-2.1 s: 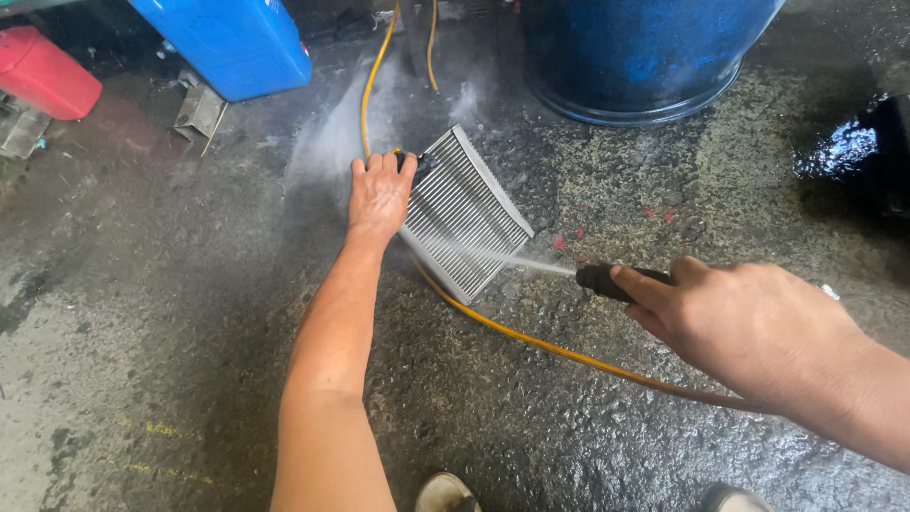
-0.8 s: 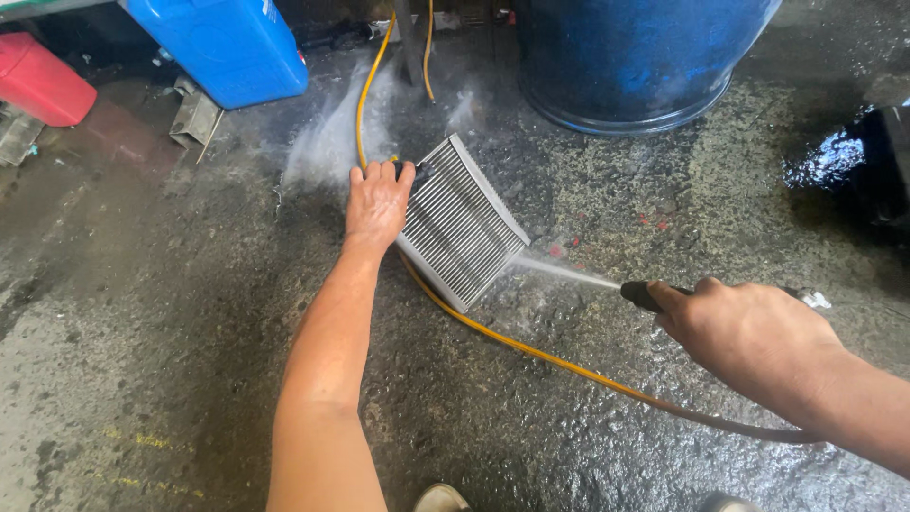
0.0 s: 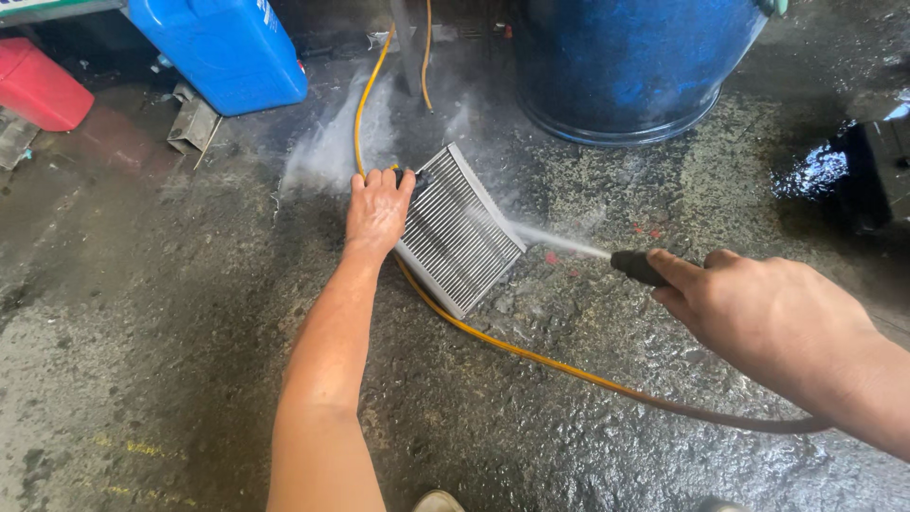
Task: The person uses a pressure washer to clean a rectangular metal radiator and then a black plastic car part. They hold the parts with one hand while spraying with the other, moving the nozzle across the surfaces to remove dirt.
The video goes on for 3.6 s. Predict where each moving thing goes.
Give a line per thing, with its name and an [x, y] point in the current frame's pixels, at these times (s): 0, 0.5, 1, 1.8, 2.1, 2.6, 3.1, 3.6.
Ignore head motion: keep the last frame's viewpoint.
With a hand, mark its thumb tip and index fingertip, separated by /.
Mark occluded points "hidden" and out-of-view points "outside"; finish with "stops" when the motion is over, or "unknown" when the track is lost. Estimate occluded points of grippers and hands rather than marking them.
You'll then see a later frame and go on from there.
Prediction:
black pressure washer nozzle on yellow hose: [640, 267] [640, 233] [622, 254] [620, 264] [626, 268] [640, 272] [626, 286] [647, 306]
right hand: [663, 297]/[667, 257] [659, 273]/[666, 221] [651, 293]/[641, 240] [653, 295]/[646, 247] [655, 306]/[650, 261] [667, 309]/[662, 272] [656, 318]/[651, 278] [666, 337]/[659, 300]

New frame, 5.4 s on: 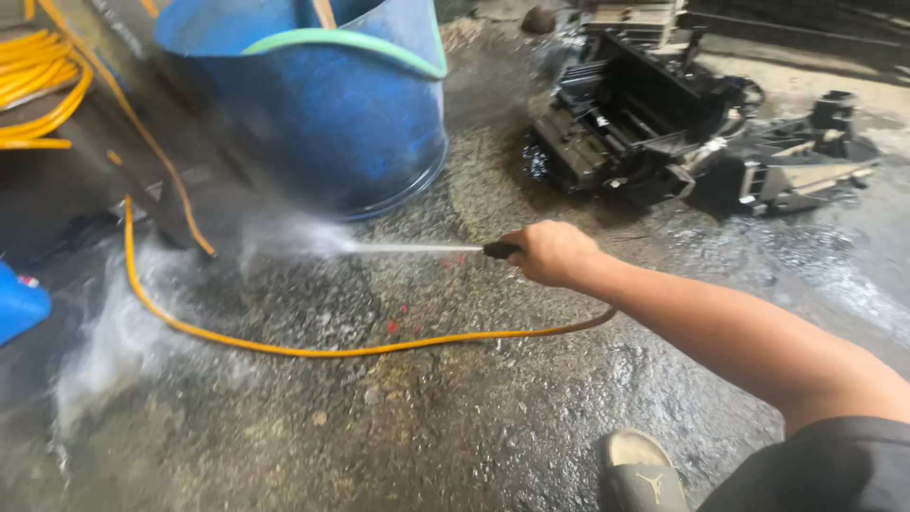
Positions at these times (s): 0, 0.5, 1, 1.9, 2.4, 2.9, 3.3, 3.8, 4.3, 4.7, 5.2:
black pressure washer nozzle on yellow hose: [502, 250] [516, 262] [559, 309] [551, 313] [548, 335] [545, 357] [542, 373] [717, 282] [563, 169] [574, 131] [677, 124]
black plastic car air-conditioning housing: [628, 121] [628, 121] [628, 121] [628, 121] [628, 121] [596, 114] [503, 157] [444, 181] [439, 170] [454, 175] [453, 167]
right hand: [509, 262]/[497, 245] [542, 275]/[530, 261] [574, 322]/[577, 334] [568, 327]/[577, 338] [546, 360]/[547, 360] [590, 362]/[589, 359] [628, 353]/[630, 347] [739, 293]/[746, 274] [608, 187]/[593, 145] [603, 132]/[615, 146] [701, 129]/[716, 118]

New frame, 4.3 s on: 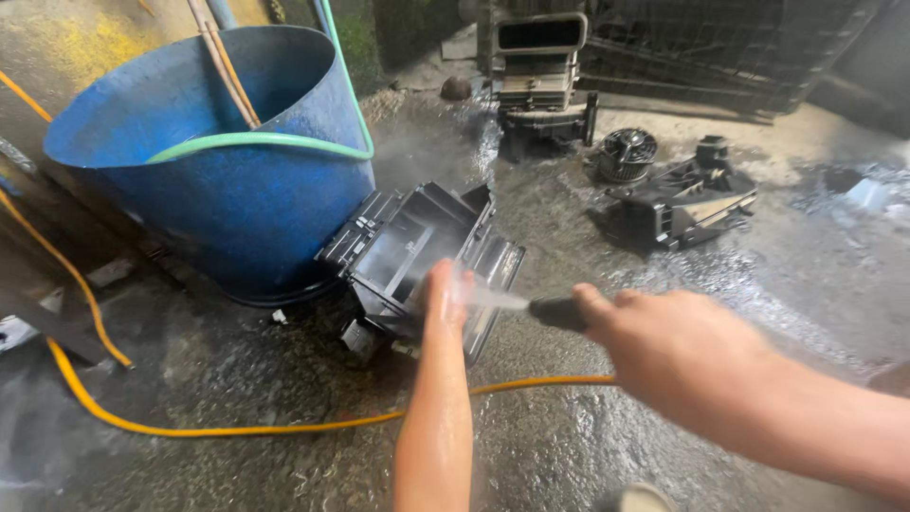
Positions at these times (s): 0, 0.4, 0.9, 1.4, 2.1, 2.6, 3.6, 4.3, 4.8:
black pressure washer nozzle on yellow hose: [560, 311] [564, 274] [647, 245] [557, 290] [551, 285] [576, 227] [614, 215] [488, 193] [379, 321]
left hand: [444, 258]/[453, 257] [441, 279]/[439, 277] [449, 274]/[447, 270] [411, 276]/[405, 272] [388, 281]/[380, 279] [394, 297]/[388, 291] [403, 301]/[401, 296] [412, 283]/[417, 282] [405, 282]/[410, 280]
right hand: [606, 333]/[582, 284] [592, 281]/[602, 283] [670, 253]/[679, 237] [587, 297]/[575, 276] [584, 293]/[567, 272] [594, 230]/[616, 222] [632, 218]/[650, 219] [519, 168]/[517, 164] [393, 306]/[399, 291]

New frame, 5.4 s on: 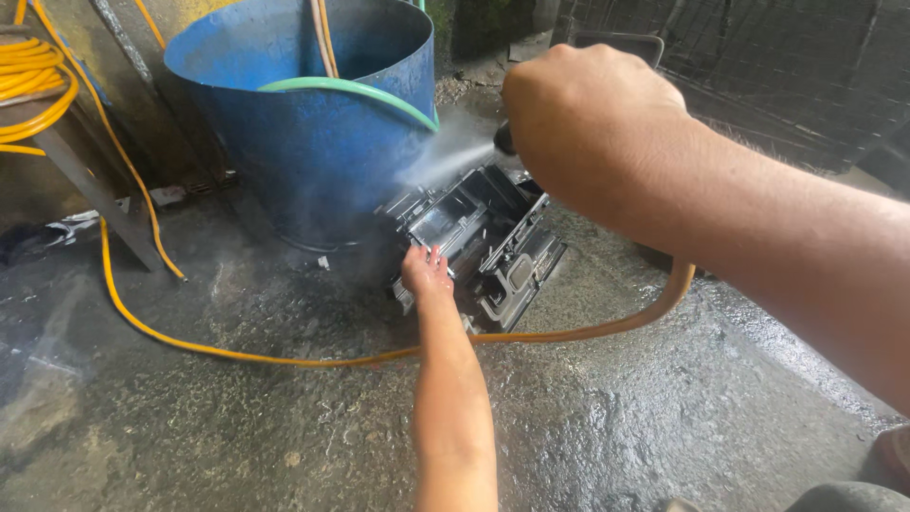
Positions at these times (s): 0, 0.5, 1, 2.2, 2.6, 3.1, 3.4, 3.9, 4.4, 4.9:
black pressure washer nozzle on yellow hose: [506, 139] [476, 234] hidden [470, 231] [471, 202] [480, 190] [516, 151] [545, 155] [528, 166] [527, 171]
black plastic car air-conditioning housing: [473, 245] [461, 248] [454, 252] [465, 250] [468, 247] stops
left hand: [413, 247]/[420, 246] [406, 265]/[413, 264] [409, 275]/[413, 275] [419, 268]/[423, 266] stops
right hand: [545, 142]/[552, 148] [495, 231]/[508, 227] [490, 230]/[501, 236] [498, 223]/[499, 227] [499, 191]/[503, 206] [505, 188]/[514, 197] [546, 149]/[559, 163] [584, 149]/[591, 156] [539, 168]/[558, 163] [546, 168]/[551, 168]

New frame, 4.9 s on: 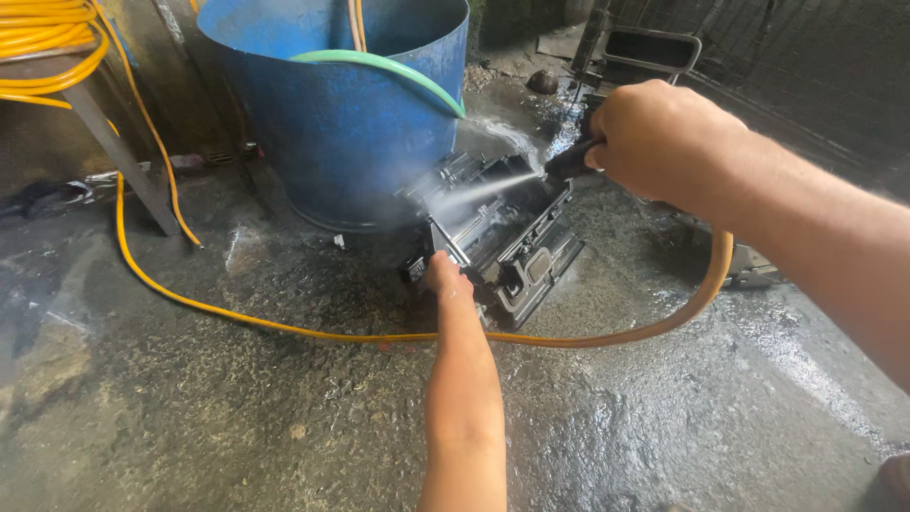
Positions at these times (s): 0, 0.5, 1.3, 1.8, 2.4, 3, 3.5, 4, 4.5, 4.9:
black pressure washer nozzle on yellow hose: [572, 162] [573, 172] [546, 240] [587, 284] [755, 235] [786, 323] outside [846, 145] [792, 144] [744, 152]
black plastic car air-conditioning housing: [491, 235] [492, 234] [486, 234] [490, 236] [497, 234] [505, 234] [501, 237] [480, 225] [466, 240] [464, 242]
left hand: [444, 253]/[445, 253] [441, 253]/[444, 256] [433, 284]/[435, 284] [453, 294]/[452, 295] [517, 266]/[510, 252] [525, 298]/[519, 258] [523, 261]/[489, 234] [462, 212]/[432, 185] [437, 225]/[422, 203] [422, 242]/[409, 219]
right hand: [593, 160]/[596, 161] [597, 173]/[599, 176] [576, 241]/[585, 251] [642, 297]/[632, 303] [790, 250]/[807, 262] [834, 339]/[842, 329] [906, 288]/[901, 281] [886, 154]/[891, 153] [832, 151]/[850, 166] [790, 149]/[801, 149]

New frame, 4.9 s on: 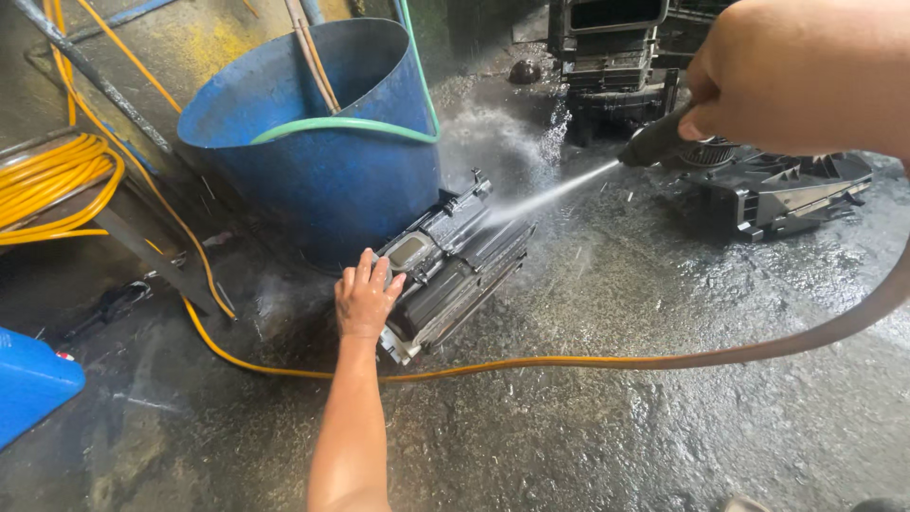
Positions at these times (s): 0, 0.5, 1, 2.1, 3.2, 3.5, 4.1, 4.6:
black pressure washer nozzle on yellow hose: [657, 141] [628, 143] [708, 195] [708, 160] [648, 145] [656, 164] [616, 219] [589, 214]
black plastic car air-conditioning housing: [444, 267] [473, 255] [490, 239] [474, 260] [392, 270] stops
left hand: [402, 278]/[385, 259] [511, 230]/[515, 212] [520, 243]/[526, 207] [444, 214]/[431, 201] [362, 240]/[311, 212] [379, 241]/[319, 211] stops
right hand: [699, 129]/[718, 124] [678, 145]/[699, 144] [754, 200]/[778, 194] [784, 179]/[793, 167] [689, 147]/[704, 146] [704, 176]/[714, 164] [668, 235]/[686, 224] [617, 216]/[614, 202]

